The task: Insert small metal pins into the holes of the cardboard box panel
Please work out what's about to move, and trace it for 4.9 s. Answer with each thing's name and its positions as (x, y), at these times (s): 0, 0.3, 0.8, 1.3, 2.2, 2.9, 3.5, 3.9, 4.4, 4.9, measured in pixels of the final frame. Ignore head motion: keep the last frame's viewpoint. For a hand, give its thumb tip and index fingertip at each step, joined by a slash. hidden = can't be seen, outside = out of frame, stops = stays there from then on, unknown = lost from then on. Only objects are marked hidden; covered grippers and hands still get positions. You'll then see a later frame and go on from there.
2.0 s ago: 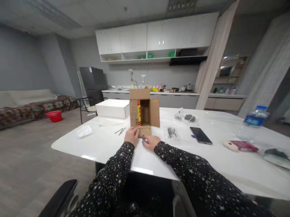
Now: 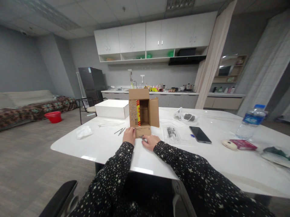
small metal pin: hidden hidden hidden hidden hidden (140, 136) (140, 136) (138, 133) stops
left hand: (135, 129)/(136, 129) (136, 130)/(137, 129) (136, 129)/(137, 129) (135, 130)/(136, 128) (140, 134)/(141, 135) (141, 138)/(141, 136) (139, 136)/(139, 135) (138, 134)/(137, 133) (136, 133)/(136, 131) (138, 134)/(139, 133)

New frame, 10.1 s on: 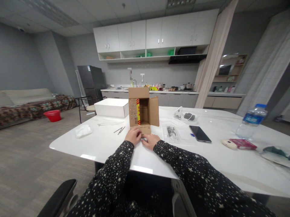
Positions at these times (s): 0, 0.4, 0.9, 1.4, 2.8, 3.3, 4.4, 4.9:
small metal pin: hidden hidden hidden (142, 134) (140, 132) (139, 130) (139, 129) (137, 128)
left hand: (141, 134)/(141, 134) (141, 136)/(142, 136) (141, 135)/(144, 134) (142, 135)/(144, 134) (140, 133)/(141, 132) (139, 132)/(140, 130) (139, 132)/(140, 130) (136, 130)/(138, 128)

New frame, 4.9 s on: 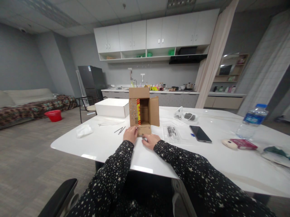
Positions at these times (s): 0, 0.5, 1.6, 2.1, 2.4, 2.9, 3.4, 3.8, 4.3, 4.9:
left hand: (136, 130)/(138, 128) (137, 130)/(138, 128) (137, 129)/(139, 127) (138, 128)/(138, 127) (138, 128)/(139, 127) (142, 133)/(142, 133) stops

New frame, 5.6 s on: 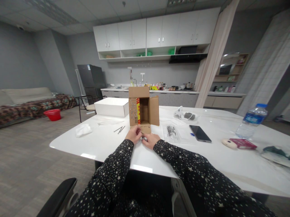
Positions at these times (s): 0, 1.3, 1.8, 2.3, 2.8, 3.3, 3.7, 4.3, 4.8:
small metal pin: (140, 131) (139, 129) (138, 128) (138, 127) (138, 127) (138, 126) (137, 126) hidden hidden

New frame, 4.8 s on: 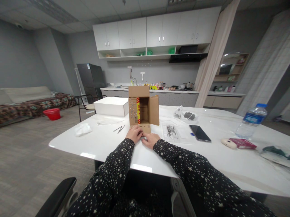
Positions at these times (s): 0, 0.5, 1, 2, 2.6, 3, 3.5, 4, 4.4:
left hand: (142, 133)/(142, 133) (141, 134)/(142, 134) (141, 135)/(141, 134) (140, 131)/(140, 130) (140, 129)/(141, 128) (142, 131)/(143, 130) (142, 131)/(143, 130) (139, 129)/(140, 127) (139, 128)/(141, 127)

